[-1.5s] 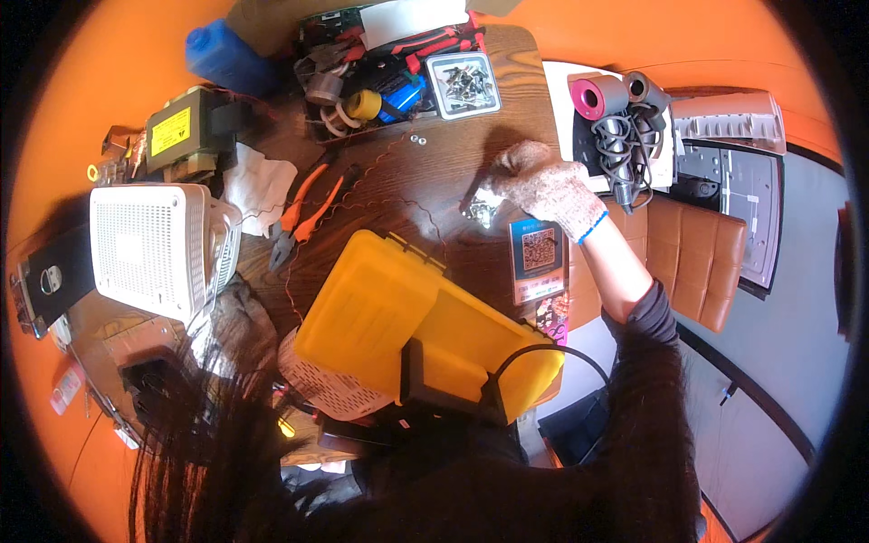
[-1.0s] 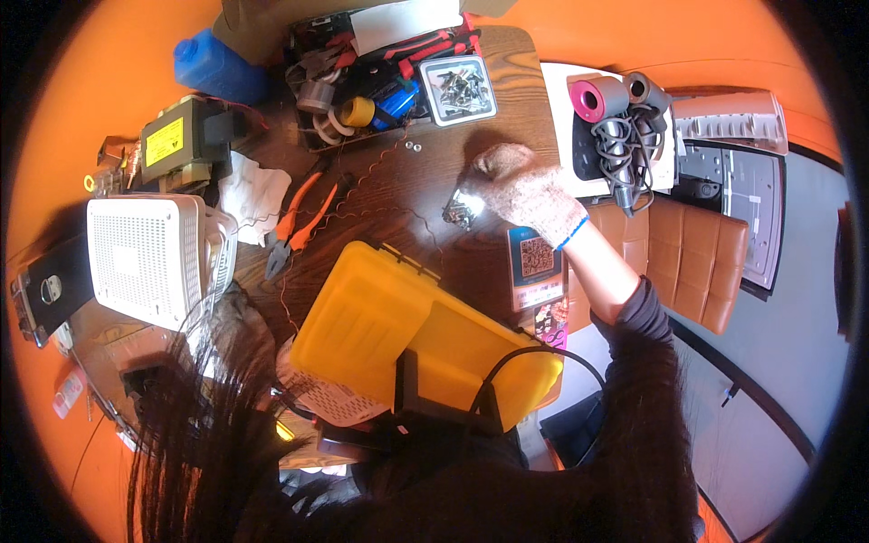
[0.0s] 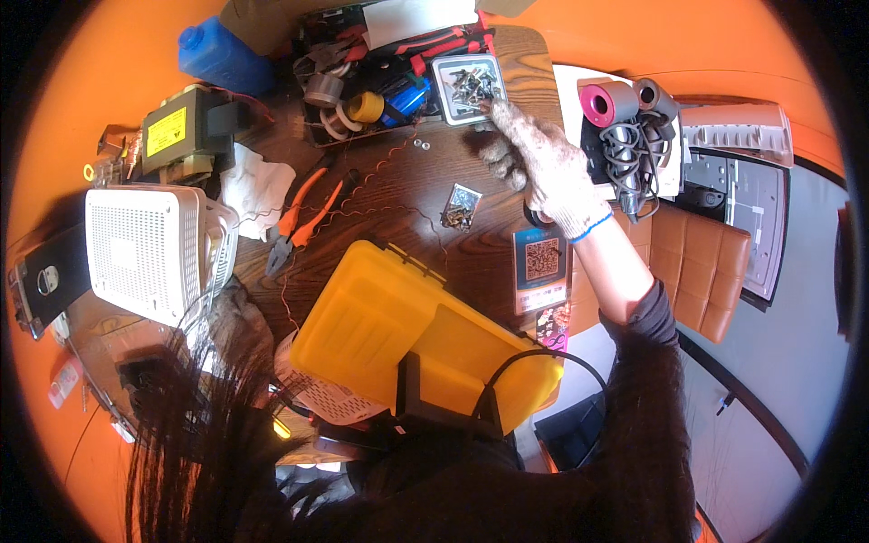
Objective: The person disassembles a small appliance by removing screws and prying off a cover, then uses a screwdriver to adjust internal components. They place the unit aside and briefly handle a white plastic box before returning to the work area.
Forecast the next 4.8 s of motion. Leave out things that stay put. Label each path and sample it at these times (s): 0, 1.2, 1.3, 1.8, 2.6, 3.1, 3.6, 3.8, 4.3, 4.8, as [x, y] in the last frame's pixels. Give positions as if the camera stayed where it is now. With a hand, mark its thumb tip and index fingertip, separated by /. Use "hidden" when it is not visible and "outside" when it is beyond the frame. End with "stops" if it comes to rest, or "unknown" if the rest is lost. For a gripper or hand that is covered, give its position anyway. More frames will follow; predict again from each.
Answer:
small square plastic box of screws: [470, 88] [481, 120] [498, 129] [426, 278] [309, 416] [302, 413] [318, 416] [319, 416] [348, 439] [261, 407]
left hand: [238, 295]/[232, 291] [245, 292]/[233, 285] [242, 292]/[233, 286] [195, 354]/[205, 317] [231, 428]/[250, 367] [235, 421]/[253, 368] [243, 418]/[269, 368] [245, 416]/[270, 365] [281, 440]/[313, 400] [248, 411]/[237, 398]
right hand: [495, 110]/[484, 131] [518, 144]/[512, 137] [534, 154]/[525, 150] [486, 304]/[482, 297] [432, 154]/[436, 137] [440, 137]/[425, 128] [472, 196]/[439, 164] [480, 216]/[430, 177] [635, 231]/[625, 253] [654, 315]/[651, 325]

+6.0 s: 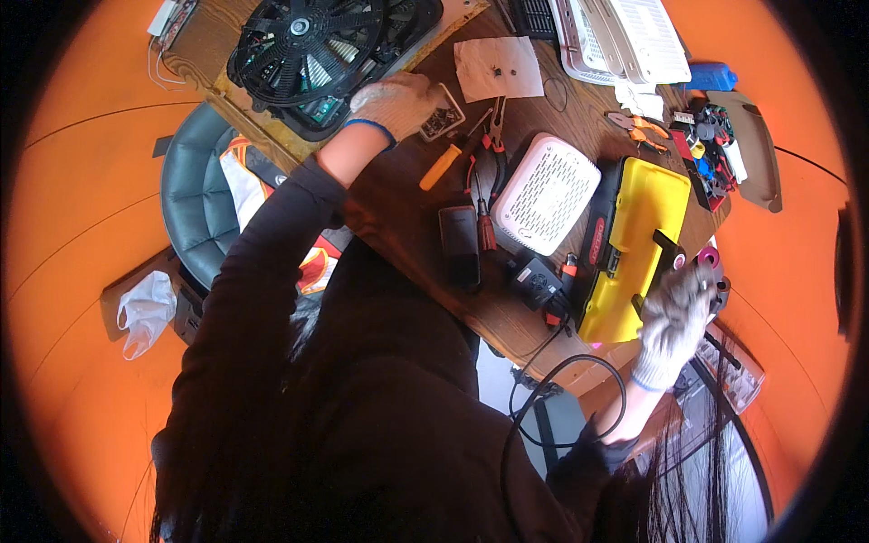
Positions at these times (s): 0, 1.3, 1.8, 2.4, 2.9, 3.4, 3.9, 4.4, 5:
left hand: [417, 102]/[437, 86] [424, 258]/[407, 257] [400, 297]/[382, 281] [425, 279]/[410, 255] [280, 233]/[303, 230] [251, 95]/[241, 70] [259, 82]/[238, 58] [212, 66]/[190, 44] outside
right hand: [710, 292]/[699, 271] [629, 325]/[623, 308] [581, 441]/[582, 425] [412, 366]/[409, 364] [360, 267]/[368, 253] [359, 233]/[378, 229] [357, 231]/[378, 224] [346, 173]/[370, 157] [275, 18]/outside

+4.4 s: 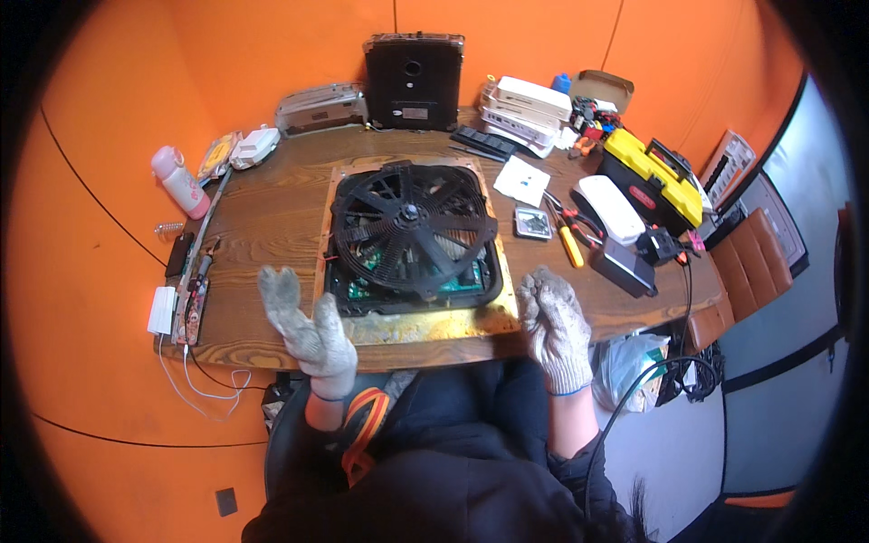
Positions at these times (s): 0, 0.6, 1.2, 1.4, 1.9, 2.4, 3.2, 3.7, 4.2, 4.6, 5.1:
small silver screw: hidden hidden [359, 216] [365, 235] [369, 257] hidden hidden hidden [288, 236] stops
small silver screw: hidden hidden [328, 216] [330, 233] [346, 232] hidden hidden hidden [341, 249] hidden hidden
left hand: [322, 296]/[275, 275] [294, 200]/[301, 184] [311, 230]/[311, 200] [317, 251]/[320, 209] [337, 255]/[327, 210] [329, 243]/[325, 209] [310, 220]/[308, 201] [301, 227]/[282, 206] [342, 263]/[340, 204] [342, 268]/[339, 221] [315, 263]/[321, 237]
right hand: [542, 293]/[539, 275] [407, 188]/[401, 179] [331, 220]/[326, 210] [335, 230]/[327, 220] [346, 250]/[353, 231] [378, 269]/[370, 246] [387, 283]/[341, 267] [353, 261]/[349, 233] [325, 275]/[321, 249] [324, 280]/[323, 252] [321, 262]/[314, 255]

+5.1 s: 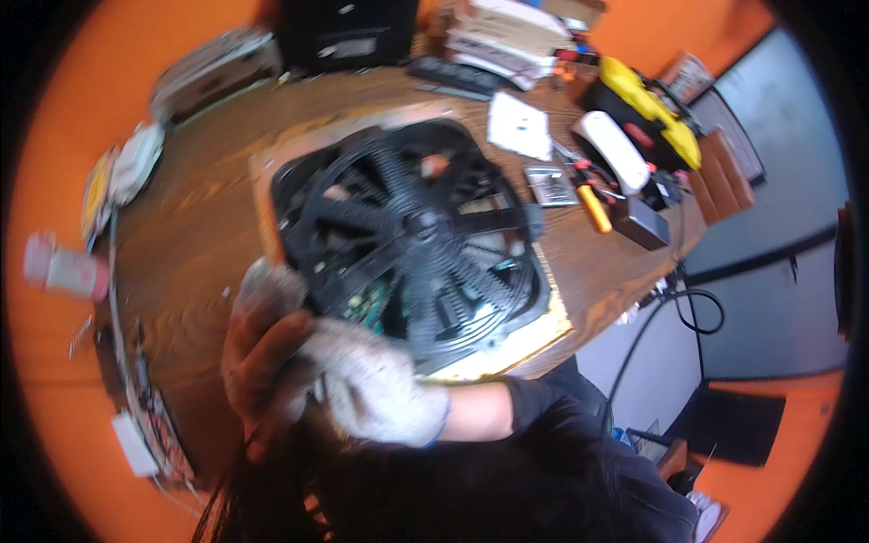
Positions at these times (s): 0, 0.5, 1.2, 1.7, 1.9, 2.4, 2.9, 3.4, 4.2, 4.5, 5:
yellow-handled screwdriver: [589, 200] [589, 200] [589, 200] [589, 200] [589, 200] [589, 200] [579, 187] [640, 188] [440, 332] [404, 349] [397, 354]
left hand: [307, 360]/[302, 325] [255, 340]/[245, 326] [160, 314]/[148, 291] [141, 294]/[145, 274] [147, 291]/[160, 266] [193, 283]/[183, 273] [226, 291]/[204, 273] [249, 312]/[228, 282] [285, 315]/[283, 283] [299, 303]/[293, 280] [300, 304]/[300, 288]
right hand: [311, 349]/[296, 343] [286, 367]/[264, 333] [266, 437]/[222, 401] [444, 431]/[419, 418] [638, 334]/[656, 316] [589, 273]/[594, 269] [583, 196]/[589, 196] [627, 218]/[635, 187] [487, 354]/[480, 299] [439, 367]/[438, 322] [416, 378]/[423, 333]

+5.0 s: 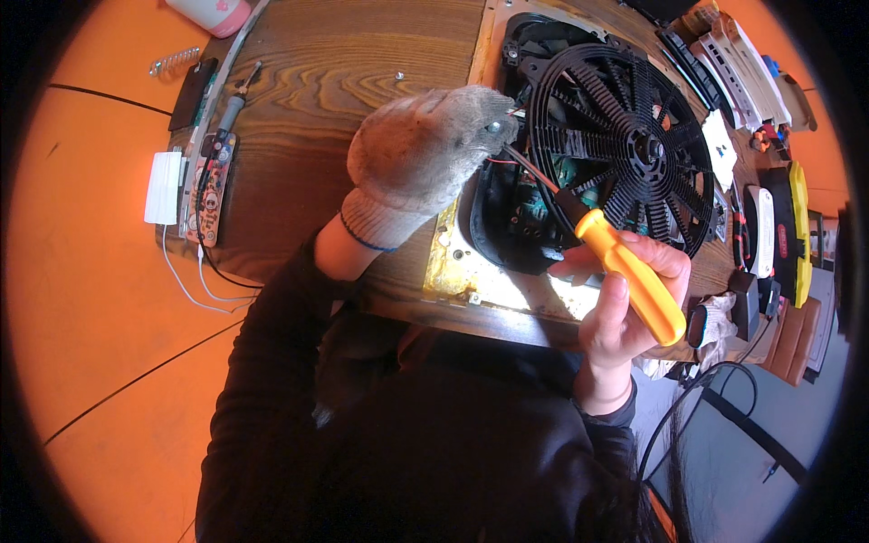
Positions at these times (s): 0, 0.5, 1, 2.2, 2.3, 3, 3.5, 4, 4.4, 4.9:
yellow-handled screwdriver: [602, 236] [599, 240] [582, 249] [588, 241] [610, 248] [737, 267] [666, 259] [656, 263] [789, 308] [774, 277]
small silver screw: [494, 126] [496, 130] [493, 132] [495, 127] [505, 131] [636, 163] [525, 177] [526, 169] [734, 204] [727, 239]
left hand: [483, 132]/[496, 118] [488, 138]/[502, 118] [494, 140]/[507, 123] [484, 131]/[496, 111] [493, 126]/[498, 88] [517, 162]/[512, 85] [501, 172]/[532, 151] [512, 176]/[540, 140] [516, 172]/[493, 61] [480, 141]/[477, 58]
right hand: [595, 273]/[620, 237] [599, 296]/[623, 244] [566, 303]/[602, 258] [560, 299]/[607, 248] [598, 324]/[639, 257] [767, 312]/[759, 269] [709, 296]/[697, 240] [651, 305]/[672, 251] [800, 346]/[811, 322] [781, 266]/[805, 282]

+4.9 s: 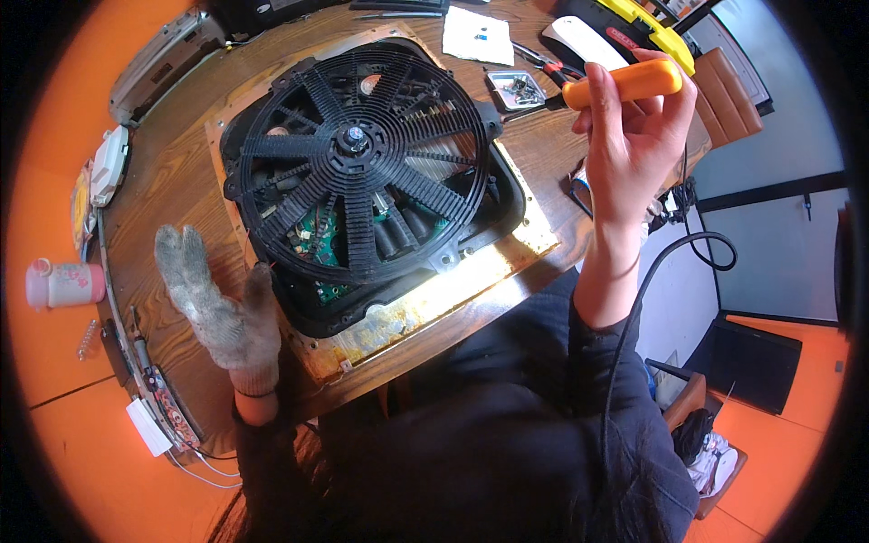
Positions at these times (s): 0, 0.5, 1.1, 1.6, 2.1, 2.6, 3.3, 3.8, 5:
yellow-handled screwdriver: [587, 92] [567, 85] [565, 59] [555, 58] [545, 52] [549, 53] [543, 50] [528, 52] [633, 121]
left hand: [256, 263]/[191, 232] [255, 257]/[194, 226] [256, 263]/[189, 233] [256, 265]/[196, 233] [255, 264]/[192, 233] [248, 262]/[188, 235] [252, 261]/[190, 231] [241, 253]/[184, 224] [194, 255]/[177, 244]
right hand: [583, 73]/[637, 53] [564, 67]/[610, 38] [545, 69]/[613, 4] [542, 70]/[596, 1] [532, 74]/outside [530, 73]/outside [522, 64]/outside [523, 72]/outside [628, 122]/[663, 116]

